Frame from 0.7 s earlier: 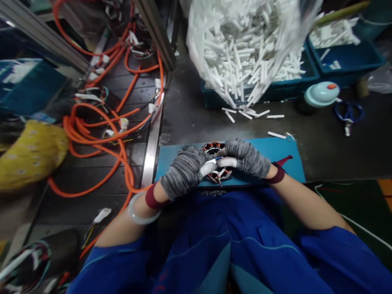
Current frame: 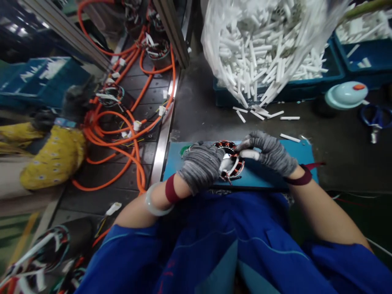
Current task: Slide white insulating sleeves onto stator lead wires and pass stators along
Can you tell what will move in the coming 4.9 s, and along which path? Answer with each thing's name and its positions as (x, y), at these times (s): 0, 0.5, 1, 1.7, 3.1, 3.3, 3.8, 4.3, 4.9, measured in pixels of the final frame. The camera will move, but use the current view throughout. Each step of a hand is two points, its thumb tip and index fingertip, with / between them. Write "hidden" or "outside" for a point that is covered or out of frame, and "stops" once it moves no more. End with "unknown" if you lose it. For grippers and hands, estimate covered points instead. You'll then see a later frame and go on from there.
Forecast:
stator with orange cable: (228, 161) (231, 161) (211, 154) (209, 156) (211, 153) stops
white insulating sleeve: (241, 117) (241, 117) (242, 116) (241, 163) hidden (234, 147) stops
white insulating sleeve: hidden hidden hidden hidden hidden hidden (268, 124) (247, 161) (241, 157)
left hand: (228, 158)/(219, 155) (237, 168)/(232, 148) (217, 173)/(214, 154) (198, 174)/(204, 163) (213, 171)/(215, 156) (210, 170)/(213, 156) (214, 171)/(214, 162) stops
right hand: (238, 155)/(233, 150) (244, 160)/(245, 149) (237, 129)/(237, 123) (244, 164)/(241, 159) (229, 147)/(222, 144) (239, 134)/(235, 131) (267, 131)/(269, 123) (246, 162)/(243, 156) (244, 157)/(240, 154)

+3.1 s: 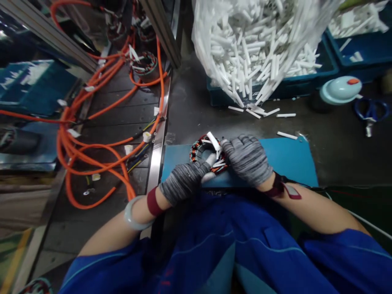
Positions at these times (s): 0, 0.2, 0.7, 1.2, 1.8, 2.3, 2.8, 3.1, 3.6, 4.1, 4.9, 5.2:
white insulating sleeve: hidden hidden (265, 124) (245, 163) (240, 159) (238, 162) (241, 159) (230, 202) (244, 164) (237, 180) (234, 191) (235, 199)
left hand: (212, 175)/(213, 158) (209, 174)/(211, 159) (212, 174)/(213, 165) (214, 176)/(211, 167) (214, 176)/(210, 167) (213, 175)/(209, 167) stops
right hand: (226, 149)/(219, 147) (236, 135)/(232, 132) (264, 131)/(265, 122) (245, 164)/(241, 158) (242, 159)/(238, 156) (244, 161)/(239, 156) (233, 164)/(232, 163) (229, 188)/(227, 189) (230, 165)/(227, 167) (225, 183)/(223, 180) (233, 178)/(228, 175) (232, 185)/(229, 182)

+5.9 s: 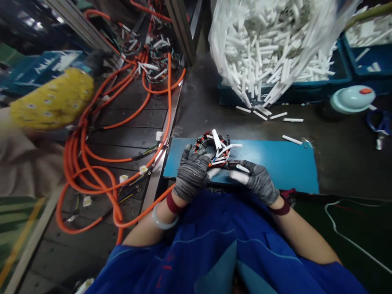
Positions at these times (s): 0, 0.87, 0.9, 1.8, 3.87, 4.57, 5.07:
stator with orange cable: (212, 152) (214, 151) (214, 150) (213, 150) (192, 111) stops
white insulating sleeve: (243, 168) (241, 165) (241, 165) hidden (251, 156) (278, 163) (261, 165)
right hand: (231, 173)/(228, 163) (232, 164)/(230, 159) (233, 163)/(231, 158) (256, 147)/(261, 136) (251, 162)/(252, 154) (270, 163)/(269, 158) (257, 168)/(251, 162)

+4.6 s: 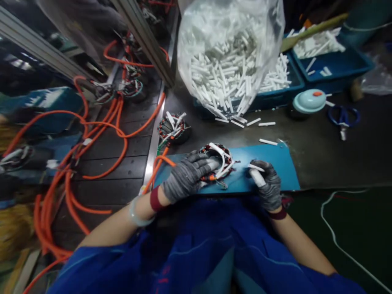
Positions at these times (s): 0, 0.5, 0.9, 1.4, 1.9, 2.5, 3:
white insulating sleeve: (257, 167) (241, 172) (242, 177) (244, 183) (238, 182) (231, 181) (231, 181)
white insulating sleeve: (268, 142) (268, 142) (268, 142) (268, 142) (268, 142) (268, 142) (260, 163)
left hand: (212, 182)/(217, 168) (217, 178)/(217, 169) (217, 180)/(221, 171) (228, 186)/(225, 173) (219, 187)/(226, 182) (220, 173)/(213, 168) (221, 174)/(214, 170)
right hand: (250, 167)/(250, 162) (238, 175)/(234, 170) (230, 172)/(225, 176) (237, 186)/(237, 181) (232, 180)/(227, 182) (242, 159)/(243, 159) (256, 163)/(254, 159)

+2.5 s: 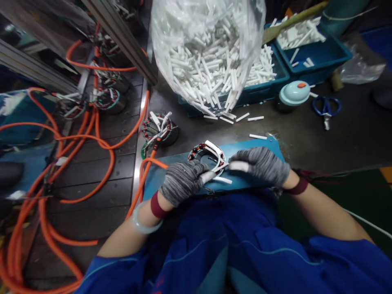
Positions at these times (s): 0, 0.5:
white insulating sleeve: (258, 136) (252, 159)
right hand: (233, 157)/(235, 157) (247, 160)/(245, 156)

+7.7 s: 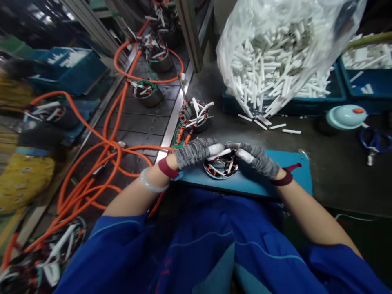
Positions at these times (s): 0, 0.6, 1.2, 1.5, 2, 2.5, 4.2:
right hand: (238, 152)/(228, 144) (227, 162)/(222, 158) (226, 164)/(223, 159) (238, 158)/(235, 153) (218, 173)/(223, 167) (238, 169)/(239, 177) (314, 69)/(313, 95)

